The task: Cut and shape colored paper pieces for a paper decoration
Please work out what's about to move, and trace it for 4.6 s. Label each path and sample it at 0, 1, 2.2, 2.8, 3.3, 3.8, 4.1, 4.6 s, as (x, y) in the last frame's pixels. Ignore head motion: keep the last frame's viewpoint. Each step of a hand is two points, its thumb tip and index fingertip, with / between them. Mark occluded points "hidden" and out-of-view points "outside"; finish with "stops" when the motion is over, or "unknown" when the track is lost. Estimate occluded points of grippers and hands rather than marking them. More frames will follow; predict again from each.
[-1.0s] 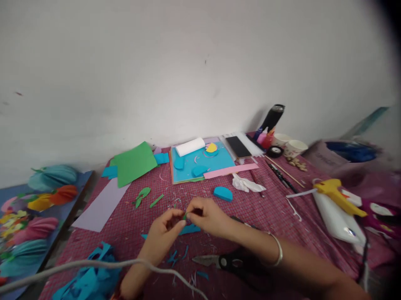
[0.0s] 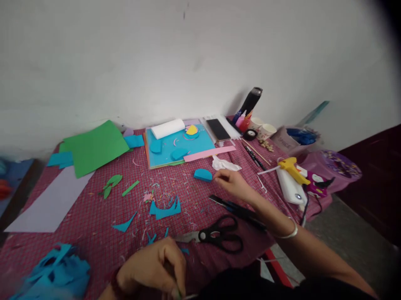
narrow green paper strip: (179, 294) outside (177, 221) (169, 222) (169, 224) (170, 226) (172, 225) (175, 224)
black-handled scissors: (210, 236) (205, 239) (260, 208) stops
small white plastic pick: (263, 184) (263, 184) (265, 180) (257, 180) (254, 206) (180, 230) (176, 222) (178, 219)
left hand: (178, 294)/(181, 293) outside (178, 226)/(174, 223) (173, 222)/(173, 222) (168, 216)/(169, 207) (177, 217)/(174, 206) (173, 215)/(171, 208) (180, 219)/(177, 210)
right hand: (215, 180)/(213, 184) (204, 244)/(200, 238) (262, 184)/(261, 188) (258, 184)/(265, 187) (258, 211)/(250, 200) (177, 219)/(180, 220) (176, 216)/(179, 215) (176, 213)/(180, 212)

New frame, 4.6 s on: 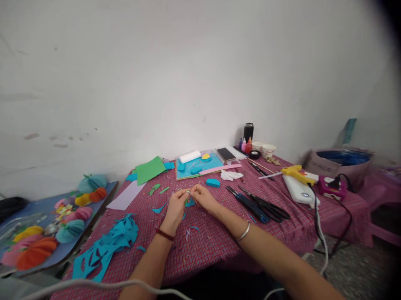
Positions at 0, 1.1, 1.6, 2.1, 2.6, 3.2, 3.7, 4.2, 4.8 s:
left hand: (191, 193)/(191, 191) (189, 193)/(187, 196) (186, 192)/(184, 195) (188, 194)/(187, 198) (191, 197)/(190, 201) (190, 198)/(187, 203) (191, 200)/(190, 203) stops
right hand: (190, 192)/(192, 194) (191, 194)/(185, 194) (192, 193)/(185, 193) (191, 193)/(193, 195) (195, 197)/(195, 198) (194, 198)/(192, 202) (195, 198)/(194, 200) (193, 200)/(193, 201) (194, 197)/(195, 199)

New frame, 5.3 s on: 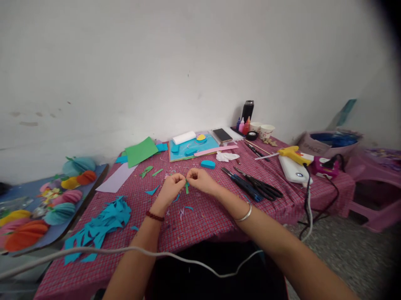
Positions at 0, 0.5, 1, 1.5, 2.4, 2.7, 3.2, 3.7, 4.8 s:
small white plastic pick: hidden hidden (190, 179) (194, 172) (190, 181) (191, 187) hidden hidden hidden

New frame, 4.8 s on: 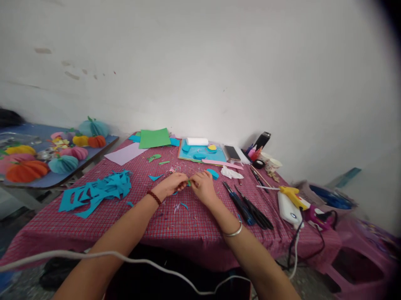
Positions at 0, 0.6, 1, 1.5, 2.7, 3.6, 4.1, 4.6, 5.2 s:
left hand: (189, 180)/(185, 184) (190, 182)/(187, 185) (193, 182)/(192, 178) (194, 184)/(192, 180) (191, 176)/(189, 180) stops

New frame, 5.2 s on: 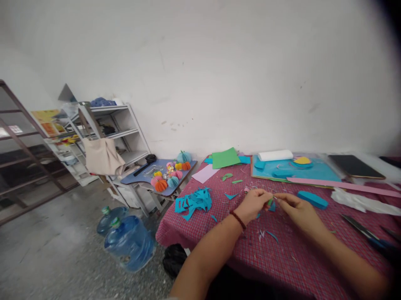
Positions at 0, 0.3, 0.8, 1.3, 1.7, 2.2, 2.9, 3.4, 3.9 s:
small white plastic pick: (278, 198) hidden hidden hidden hidden hidden hidden (285, 198) (292, 195)
left hand: (273, 196)/(270, 202) (272, 197)/(270, 199) (272, 202)/(271, 203) (270, 205)/(270, 208) (270, 203)/(270, 208) (271, 198)/(268, 202) (274, 201)/(271, 204) (276, 199)/(272, 203) (278, 199)/(275, 203)
right hand: (278, 200)/(273, 199) (279, 203)/(270, 197) (276, 202)/(279, 210) (278, 206)/(274, 206) (279, 206)/(273, 205) (277, 204)/(273, 204) (281, 203)/(275, 203) (281, 198)/(280, 196) (280, 198)/(280, 201)

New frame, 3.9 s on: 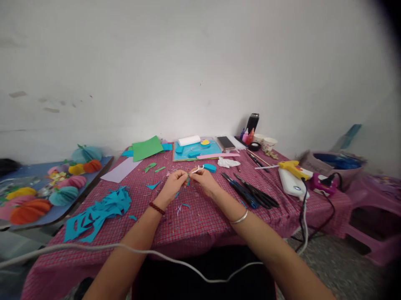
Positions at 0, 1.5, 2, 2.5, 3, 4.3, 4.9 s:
small white plastic pick: (196, 170) hidden (192, 175) (188, 175) (190, 173) (198, 166) (194, 170)
right hand: (190, 175)/(190, 177) (190, 179)/(189, 182) (192, 171)/(194, 174) (190, 176)/(187, 174) (194, 174)/(191, 175) (200, 167)/(197, 168) (199, 171)/(194, 169)

